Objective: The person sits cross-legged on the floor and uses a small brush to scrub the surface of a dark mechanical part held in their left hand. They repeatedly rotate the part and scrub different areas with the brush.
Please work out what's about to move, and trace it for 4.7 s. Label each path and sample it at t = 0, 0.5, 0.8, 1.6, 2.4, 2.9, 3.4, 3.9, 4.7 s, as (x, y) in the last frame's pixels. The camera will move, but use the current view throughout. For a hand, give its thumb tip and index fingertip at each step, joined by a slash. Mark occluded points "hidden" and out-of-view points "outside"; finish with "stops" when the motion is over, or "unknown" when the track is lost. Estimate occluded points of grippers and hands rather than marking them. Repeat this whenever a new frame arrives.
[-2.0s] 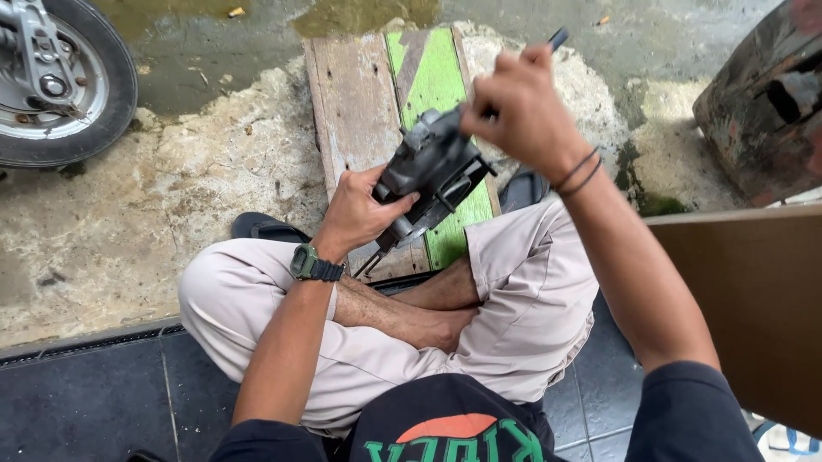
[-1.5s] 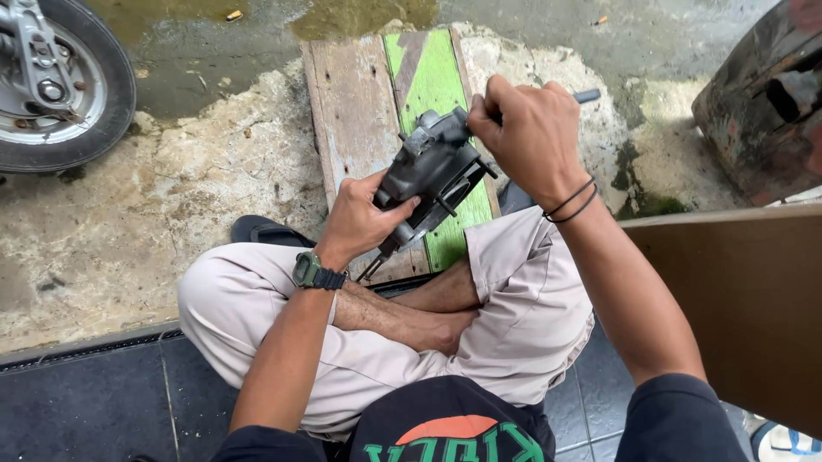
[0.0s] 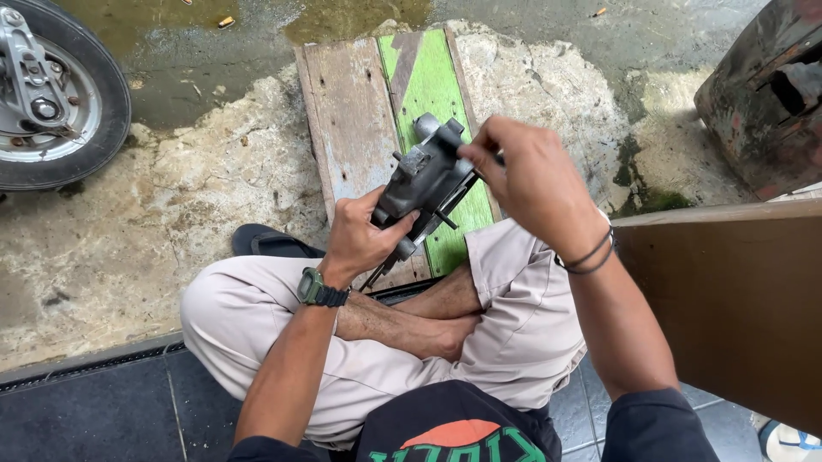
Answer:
small black scrub brush: (516, 168) (504, 174) (510, 167) (497, 158) (451, 221) (468, 195) (473, 186) (454, 214) (459, 210)
right hand: (466, 156)/(480, 162) (466, 166)/(480, 174) (470, 160)/(481, 164) (442, 145)/(463, 150) (414, 217)/(426, 215) (434, 187)/(446, 187) (443, 173)/(458, 174) (416, 204)/(430, 201) (423, 198)/(434, 197)

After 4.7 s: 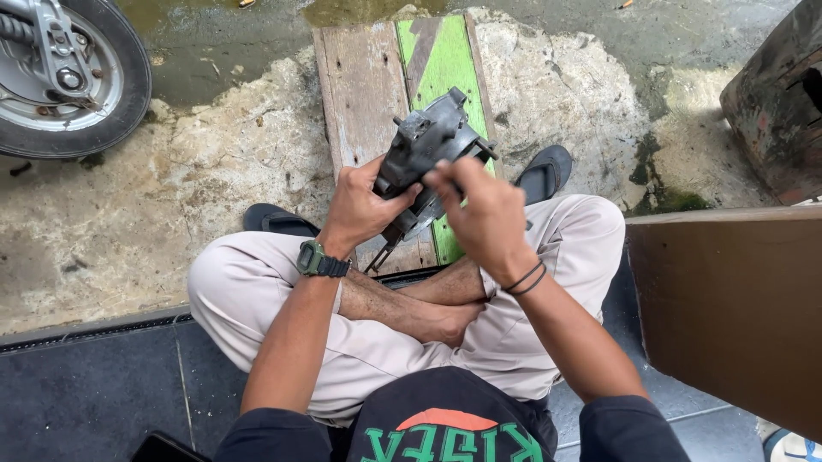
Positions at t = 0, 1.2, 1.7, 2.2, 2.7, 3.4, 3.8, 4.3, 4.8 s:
small black scrub brush: (466, 193) (464, 190) (485, 173) (467, 195) (459, 198) (478, 174) (472, 180) (480, 172) (479, 185)
right hand: (430, 179)/(441, 178) (434, 172)/(448, 176) (452, 153)/(467, 155) (427, 183)/(443, 184) (424, 185)/(435, 189) (447, 161)/(459, 164) (439, 166)/(453, 169) (447, 154)/(464, 157) (438, 171)/(455, 171)

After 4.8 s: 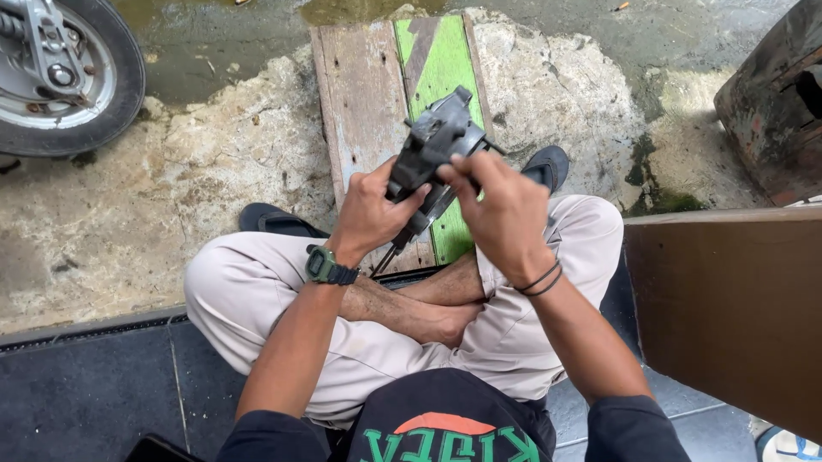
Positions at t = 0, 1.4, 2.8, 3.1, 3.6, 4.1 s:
dark gray metal engine casing: (433, 153) (460, 144) (452, 138) stops
small black scrub brush: (482, 185) (518, 193) (510, 177) (507, 189) (517, 181) (519, 180)
left hand: (423, 188)/(414, 192) (455, 182)/(447, 184) (444, 178)/(440, 179) stops
right hand: (440, 171)/(457, 170) (465, 179)/(482, 183) (456, 166)/(475, 168) (453, 179)/(468, 182) (466, 175)/(480, 180) (467, 177)/(482, 179)

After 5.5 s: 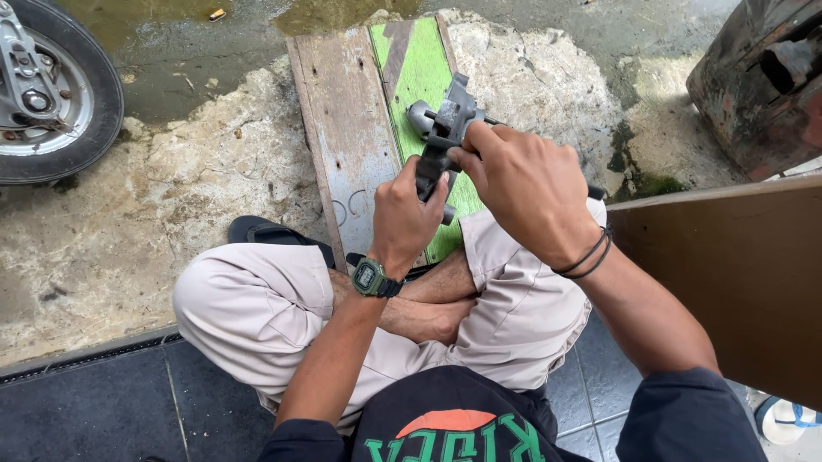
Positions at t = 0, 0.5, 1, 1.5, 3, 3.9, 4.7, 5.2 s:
small black scrub brush: (515, 167) (515, 179) (508, 180) (490, 174) (502, 170) (495, 176) (506, 159) (500, 158)
right hand: (457, 156)/(477, 157) (468, 172)/(481, 177) (458, 176)/(471, 181) (436, 169)/(450, 169) (451, 166)/(467, 167) (447, 170)/(462, 173) (449, 150)/(468, 150) (448, 155)/(465, 157)

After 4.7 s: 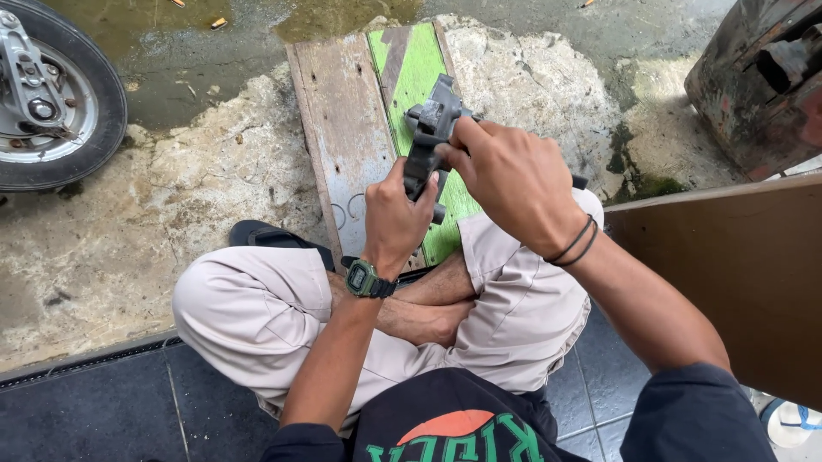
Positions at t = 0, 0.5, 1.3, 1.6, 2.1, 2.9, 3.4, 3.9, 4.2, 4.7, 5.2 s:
small black scrub brush: (501, 162) (495, 161) (510, 169) (484, 171) (506, 167) (472, 164) (462, 169) (476, 149) (467, 154) (456, 168) (477, 160)
left hand: (430, 177)/(427, 181) (430, 176)/(426, 179) (416, 172)/(413, 170) (436, 178)/(429, 177) (432, 175)/(427, 173) (425, 176)/(419, 175) (422, 180)/(416, 191) (431, 178)/(425, 178) (428, 177)/(422, 178) stops
right hand: (444, 153)/(464, 153) (443, 158)/(461, 160) (472, 170)/(483, 168) (439, 171)/(453, 169) (464, 164)/(478, 166) (424, 160)/(437, 162) (421, 173)/(431, 170) (430, 150)/(448, 151) (424, 156)/(439, 155) (411, 168)/(430, 164) (434, 162)/(450, 163)

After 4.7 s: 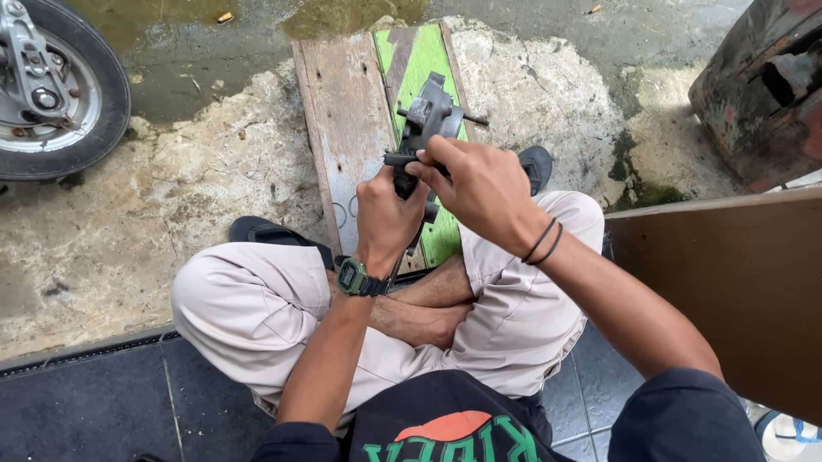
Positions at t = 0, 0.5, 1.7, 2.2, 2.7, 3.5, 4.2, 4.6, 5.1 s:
dark gray metal engine casing: (426, 135) (423, 136) (430, 137) (424, 145) (418, 149) (404, 161) (407, 153) stops
small black scrub brush: (459, 171) (480, 163) (486, 189) (495, 171) (511, 194) (448, 177) (444, 175) (485, 139) (488, 124)
left hand: (416, 178)/(414, 182) (424, 178)/(420, 180) (430, 172)/(422, 175) (421, 166)/(411, 157) (396, 169)/(391, 159) (390, 175)/(388, 148) (392, 173)/(390, 158) (400, 176)/(389, 160) (399, 180)/(390, 161)
right hand: (413, 169)/(432, 166) (436, 164)/(452, 166) (436, 169)/(451, 171) (481, 161)/(477, 139) (496, 184)/(491, 163) (443, 180)/(441, 167) (438, 180)/(434, 169) (501, 138)/(498, 133) (513, 112)/(516, 101)

